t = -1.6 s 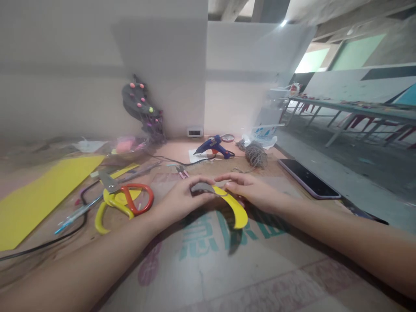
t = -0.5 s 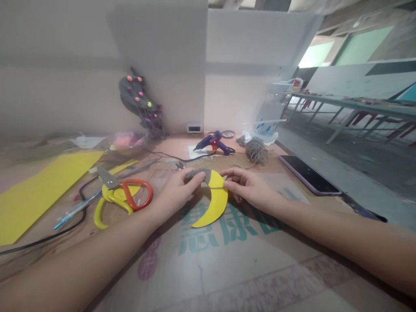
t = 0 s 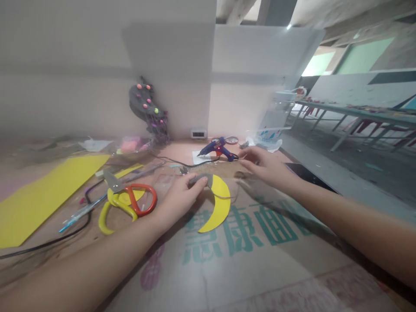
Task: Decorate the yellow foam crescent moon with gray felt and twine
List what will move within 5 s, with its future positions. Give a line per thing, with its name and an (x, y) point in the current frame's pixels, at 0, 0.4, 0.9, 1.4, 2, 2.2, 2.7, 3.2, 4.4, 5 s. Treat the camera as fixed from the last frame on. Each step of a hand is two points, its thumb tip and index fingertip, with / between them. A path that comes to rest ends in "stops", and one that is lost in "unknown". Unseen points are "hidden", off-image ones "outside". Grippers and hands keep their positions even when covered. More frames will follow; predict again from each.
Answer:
blue hot glue gun: (217, 147) (217, 146) (239, 138) (250, 184) (248, 187) (248, 187) (247, 188) (247, 188) (249, 184) (250, 182)
right hand: (240, 161)/(237, 157) (218, 155)/(219, 148) (232, 153)/(229, 154) (240, 194)/(245, 194) (237, 196)/(240, 195) (236, 196)/(240, 196) (237, 197)/(243, 196) (237, 196)/(245, 197) (238, 192)/(239, 190) (238, 190)/(243, 193)

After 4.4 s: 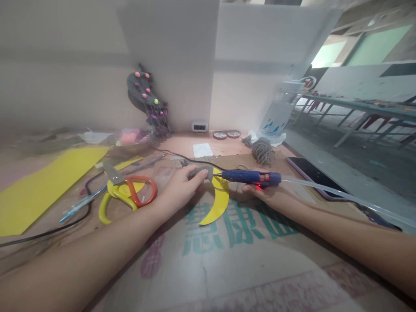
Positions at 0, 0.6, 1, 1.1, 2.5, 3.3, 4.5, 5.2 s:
yellow foam crescent moon: (221, 194) (222, 196) (222, 196) (222, 196) (225, 198) (222, 195) (227, 205) (225, 206)
blue hot glue gun: (252, 178) (253, 176) (253, 175) (253, 175) (218, 136) (218, 141) stops
gray twine strand: (227, 192) (227, 192) (227, 192) (227, 192) (227, 192) (229, 193) (223, 180) (226, 180)
left hand: (208, 171)/(202, 183) (210, 172)/(203, 183) (210, 173)/(204, 184) (210, 173)/(204, 185) (212, 176)/(207, 186) (209, 171)/(202, 183) (217, 182)/(212, 193) (216, 183)/(209, 193)
right hand: (239, 186)/(241, 184) (240, 184)/(245, 187) (240, 183)/(244, 186) (240, 182)/(244, 184) (217, 144)/(218, 141) (231, 187)/(224, 169) (227, 174)/(225, 178) (232, 176)/(230, 178)

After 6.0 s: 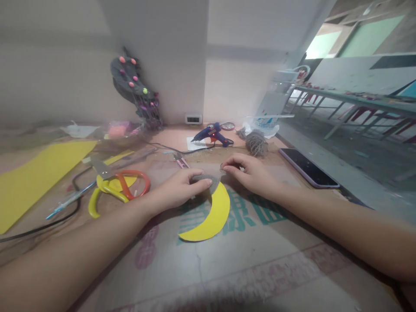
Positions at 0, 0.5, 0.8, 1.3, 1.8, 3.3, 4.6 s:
yellow foam crescent moon: (220, 205) (222, 194) (223, 192) (223, 199) (223, 199) (225, 193) (225, 192)
gray twine strand: (222, 172) (231, 165) (224, 165) (222, 171) (220, 173) (222, 166) (222, 166)
left hand: (213, 181)/(204, 191) (208, 168)/(198, 183) (208, 168)/(199, 183) (211, 175)/(203, 188) (211, 176)/(203, 188) (210, 171)/(202, 184) (211, 172)/(203, 185)
right hand: (225, 167)/(224, 171) (236, 151)/(236, 157) (227, 164)/(228, 167) (223, 171)/(217, 162) (220, 175)/(218, 173) (226, 162)/(225, 167) (225, 162)/(223, 167)

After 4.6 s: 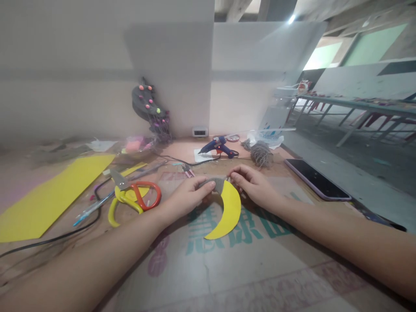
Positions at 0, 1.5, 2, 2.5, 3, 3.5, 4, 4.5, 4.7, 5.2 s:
right hand: (230, 174)/(229, 179) (223, 192)/(226, 197) (245, 161)/(240, 159) (238, 165)/(239, 175) (233, 174)/(234, 176) (232, 176)/(233, 177) (233, 175)/(232, 177) (226, 183)/(227, 187) (227, 184)/(227, 190) (238, 168)/(238, 177)

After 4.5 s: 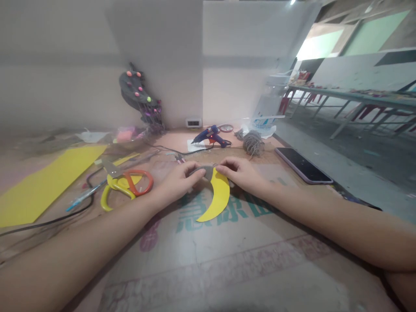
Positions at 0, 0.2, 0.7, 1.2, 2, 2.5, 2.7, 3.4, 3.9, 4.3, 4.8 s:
yellow foam crescent moon: (221, 188) (221, 188) (217, 187) (217, 191) (218, 192) (218, 191) (218, 190) (219, 197) (220, 190) (218, 182) (220, 183)
left hand: (206, 171)/(200, 179) (207, 171)/(200, 178) (206, 169)/(198, 177) (207, 173)/(201, 181) (207, 173)/(202, 182) (207, 173)/(202, 181) (207, 172)/(203, 180) (210, 177)/(202, 185) (208, 172)/(202, 181) (199, 161)/(198, 178) (205, 170)/(207, 162)
right hand: (216, 168)/(217, 173) (216, 169)/(217, 176) (227, 154)/(228, 163) (217, 170)/(214, 165) (225, 158)/(226, 156) (219, 167)/(213, 164) (217, 169)/(214, 168) (218, 167)/(219, 170) (223, 157)/(222, 156) (216, 168)/(221, 175) (216, 168)/(220, 176)

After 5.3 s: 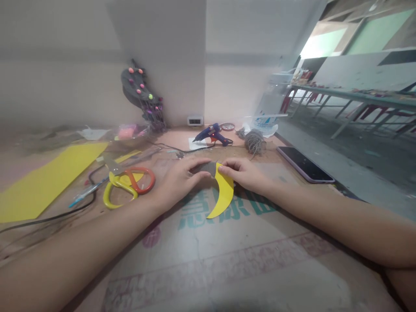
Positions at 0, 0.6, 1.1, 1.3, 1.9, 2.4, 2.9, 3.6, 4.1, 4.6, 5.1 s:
yellow foam crescent moon: (225, 185) (222, 185) (220, 186) (220, 188) (216, 189) (221, 192) (222, 186) (223, 192) (223, 192) (223, 189) (221, 185)
gray twine strand: (219, 162) (220, 162) (222, 163) (229, 161) (219, 160) (221, 160) (219, 159) stops
small pink thread snips: (180, 155) (180, 155) (180, 155) (180, 155) (180, 155) (180, 155) (180, 155) (180, 155) (171, 153) (196, 123) (227, 157)
left hand: (210, 173)/(212, 163) (208, 168)/(206, 167) (210, 170)/(208, 172) (209, 170)/(207, 174) (206, 167)/(206, 171) (207, 171)/(208, 177) (208, 171)/(207, 177) (211, 173)/(208, 181) (211, 173)/(210, 180) (210, 171)/(210, 179) (209, 169)/(206, 177)
right hand: (217, 168)/(220, 177) (219, 171)/(220, 177) (217, 174)/(218, 179) (217, 176)/(217, 180) (216, 177)/(218, 183) (218, 179)/(220, 185) (219, 173)/(222, 181) (229, 136)/(230, 142) (182, 164)/(177, 156) (207, 135)/(200, 135) (221, 169)/(223, 172)

